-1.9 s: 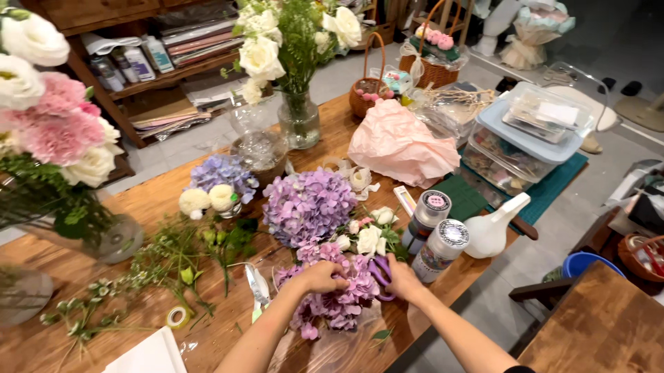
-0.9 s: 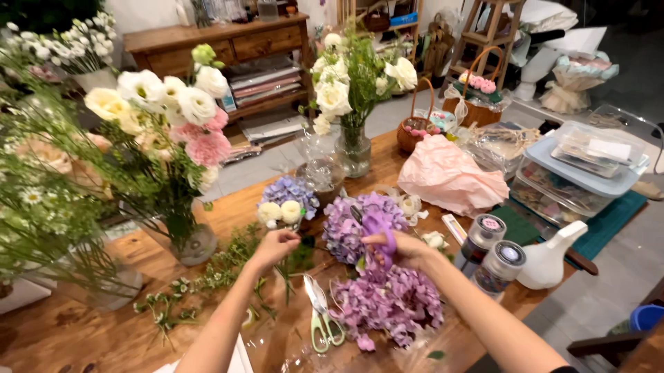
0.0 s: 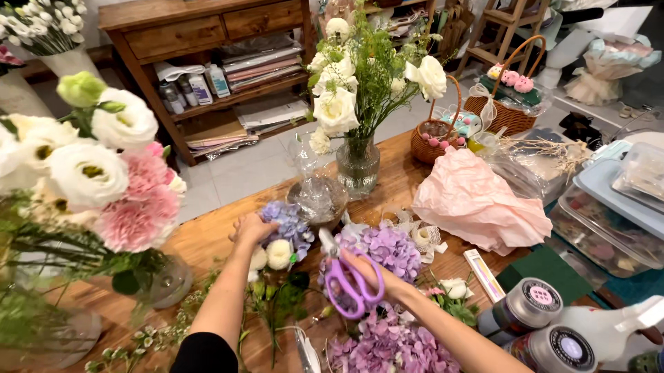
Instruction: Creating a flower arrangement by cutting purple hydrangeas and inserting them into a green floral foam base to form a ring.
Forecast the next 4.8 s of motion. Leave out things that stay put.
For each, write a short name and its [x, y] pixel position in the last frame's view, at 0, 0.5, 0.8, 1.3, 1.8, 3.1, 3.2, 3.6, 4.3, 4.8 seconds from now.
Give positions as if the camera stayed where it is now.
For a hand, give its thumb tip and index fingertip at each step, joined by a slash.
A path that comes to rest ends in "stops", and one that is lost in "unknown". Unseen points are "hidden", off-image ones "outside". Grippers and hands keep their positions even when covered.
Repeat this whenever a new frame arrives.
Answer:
purple-handled scissors: [348, 277] [345, 270] [346, 269] [348, 269] [341, 264] outside outside outside outside outside
blue-lavender hydrangea stem: [285, 224] [284, 223] [285, 224] [261, 205] [266, 201] [282, 341] [281, 351] [279, 360] stops
left hand: [276, 224]/[267, 221] [291, 234]/[261, 208] [279, 229]/[270, 217] [250, 204]/[240, 198] [248, 204]/[239, 192] [261, 370]/[238, 344] outside/[231, 365] outside [217, 371]/[220, 365] outside/[243, 371]
right hand: [342, 251]/[330, 270] [340, 251]/[320, 269] [341, 249]/[322, 269] [333, 252]/[323, 268] [328, 243]/[320, 257] [315, 365]/[306, 369] [319, 371]/outside outside outside outside

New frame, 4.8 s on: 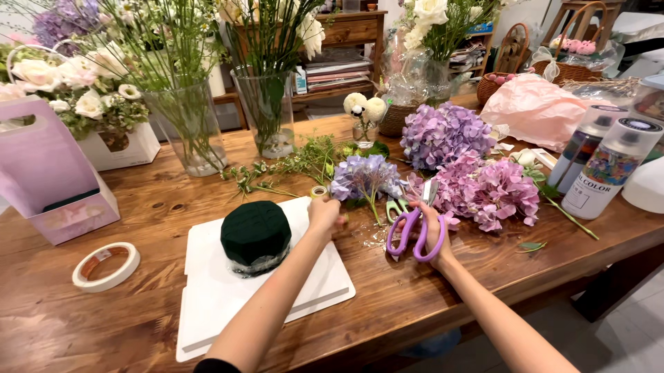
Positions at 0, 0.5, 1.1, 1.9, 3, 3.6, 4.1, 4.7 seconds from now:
purple-handled scissors: [420, 225] [417, 225] [383, 226] [388, 233] [383, 237] [380, 237] [381, 238] [386, 235]
blue-lavender hydrangea stem: [366, 178] [366, 178] [366, 178] [367, 180] [359, 180] [352, 182] [353, 185] [362, 181]
left hand: [338, 205]/[331, 198] [238, 202]/[249, 195] [333, 206]/[337, 201] [358, 196]/[360, 192] [356, 199]/[358, 198] [361, 191]/[350, 188] [354, 185]/[349, 195] [368, 196]/[362, 193]
right hand: [424, 200]/[410, 201] [408, 208]/[409, 210] [368, 204]/[372, 212] [377, 208]/[370, 223] [368, 217]/[362, 228] [364, 221]/[359, 231] [364, 223]/[357, 231] [376, 212]/[365, 220]

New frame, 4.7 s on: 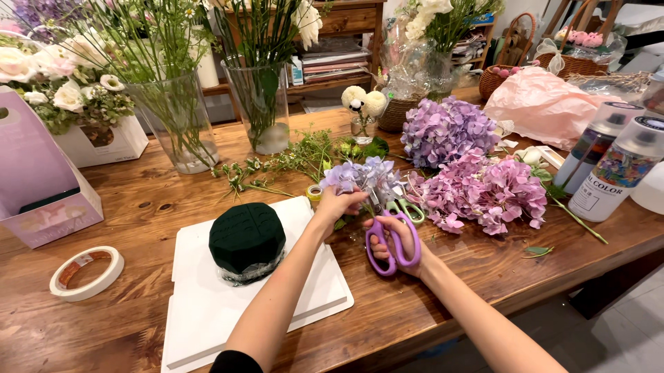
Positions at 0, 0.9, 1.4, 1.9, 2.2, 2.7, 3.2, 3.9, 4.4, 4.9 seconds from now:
purple-handled scissors: [388, 238] [382, 242] [397, 236] [387, 235] [386, 235] [382, 240] [364, 252] [358, 238] [362, 273] [362, 273]
blue-lavender hydrangea stem: [362, 180] [355, 183] [356, 184] [358, 184] [359, 183] [360, 187] [350, 193] [358, 196] stops
small lavender hydrangea sprig: hidden hidden hidden hidden hidden hidden hidden [281, 190] [202, 268] [240, 281]
left hand: [369, 196]/[362, 193] [357, 188]/[343, 180] [359, 188]/[344, 181] [357, 188]/[347, 185] [359, 192]/[346, 186] [349, 194]/[345, 194] [343, 218]/[344, 212] [302, 206]/[302, 204] [221, 279]/[216, 276] [240, 277]/[239, 276]
right hand: [377, 215]/[365, 222] [368, 213]/[358, 240] [371, 239]/[385, 237] [375, 242]/[385, 223] [375, 242]/[387, 221] [380, 249]/[385, 227] [354, 253]/[350, 230] [365, 241]/[358, 213] [353, 252]/[359, 234] [244, 271]/[246, 267]

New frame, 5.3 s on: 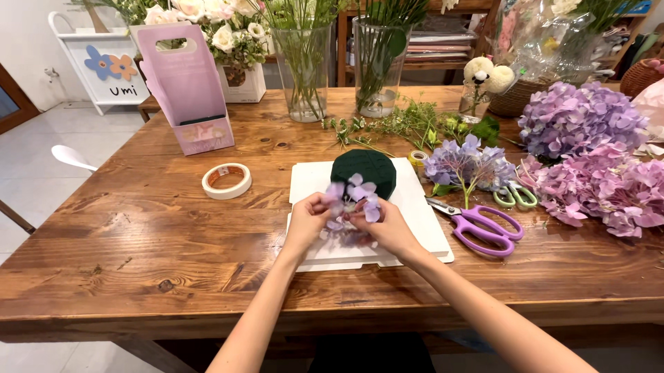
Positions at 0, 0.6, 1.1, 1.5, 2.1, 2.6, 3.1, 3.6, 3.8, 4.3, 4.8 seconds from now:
small lavender hydrangea sprig: [352, 205] [344, 219] [334, 227] [332, 224] [331, 221] stops
left hand: [343, 212]/[341, 201] [336, 202]/[337, 203] [340, 205]/[338, 203] [338, 205]/[335, 200] [336, 203]/[331, 199] [335, 205]/[330, 200] [336, 205]/[333, 200] [342, 204]/[334, 200] [342, 203]/[333, 201] [335, 193]/[331, 199] [334, 196]/[327, 197]
right hand: [348, 222]/[353, 212] [386, 227]/[375, 214] [364, 216]/[355, 208] [359, 217]/[351, 210] [355, 219]/[347, 211] [354, 222]/[347, 217] [358, 218]/[351, 212] [358, 219]/[358, 219] [357, 218]/[353, 212] [353, 217]/[346, 206] [352, 213]/[343, 208]

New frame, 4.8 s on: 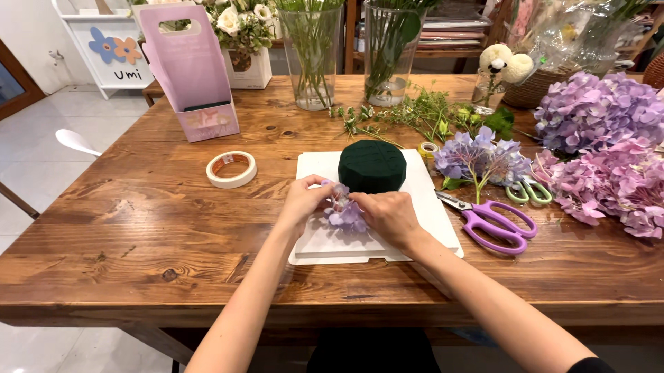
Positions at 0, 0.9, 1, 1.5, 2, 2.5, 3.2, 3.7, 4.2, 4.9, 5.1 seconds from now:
purple-handled scissors: [490, 222] [490, 222] [490, 222] [490, 222] [490, 222] [490, 222] [490, 222] [490, 222] [487, 224] [502, 216] [521, 204]
left hand: [342, 186]/[335, 187] [347, 189]/[343, 189] [348, 190]/[344, 190] [345, 189]/[343, 188] [343, 186]/[337, 188] [336, 190]/[335, 190] [338, 191]/[336, 191] [329, 169]/[331, 185] [429, 130]/[426, 129] [456, 157]/[449, 164] [461, 158]/[454, 159]
right hand: [361, 203]/[352, 198] [358, 204]/[352, 200] [360, 204]/[356, 202] [357, 204]/[351, 201] [360, 206]/[352, 200] [357, 204]/[353, 202] [359, 204]/[355, 202] [408, 191]/[401, 186] [486, 215]/[487, 205] [504, 233]/[491, 203] [515, 220]/[506, 193]

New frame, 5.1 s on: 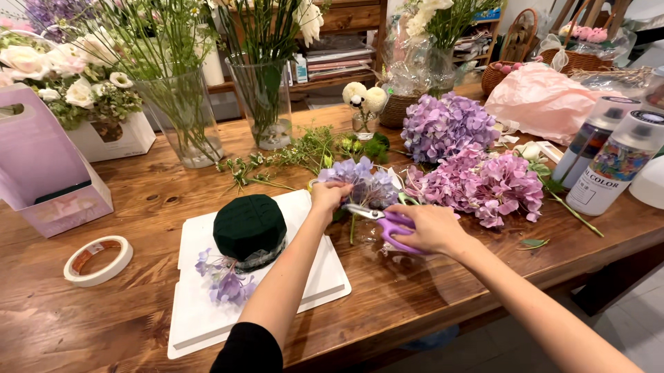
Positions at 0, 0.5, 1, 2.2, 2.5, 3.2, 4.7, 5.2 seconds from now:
small lavender hydrangea sprig: hidden hidden hidden [296, 257] [291, 265] [277, 268] [280, 274] [276, 275]
left hand: [352, 185]/[347, 187] [359, 185]/[353, 181] [361, 188]/[357, 184] [275, 257]/[284, 244] [278, 255]/[279, 241] [275, 236]/[276, 222] [238, 231]/[245, 251] [249, 231]/[254, 244]
right hand: [395, 240]/[385, 215] [380, 230]/[391, 206] [378, 229]/[388, 205] [310, 210]/[303, 211] [276, 241]/[274, 239] [270, 246]/[275, 252] [274, 253]/[276, 261] [272, 254]/[273, 258]

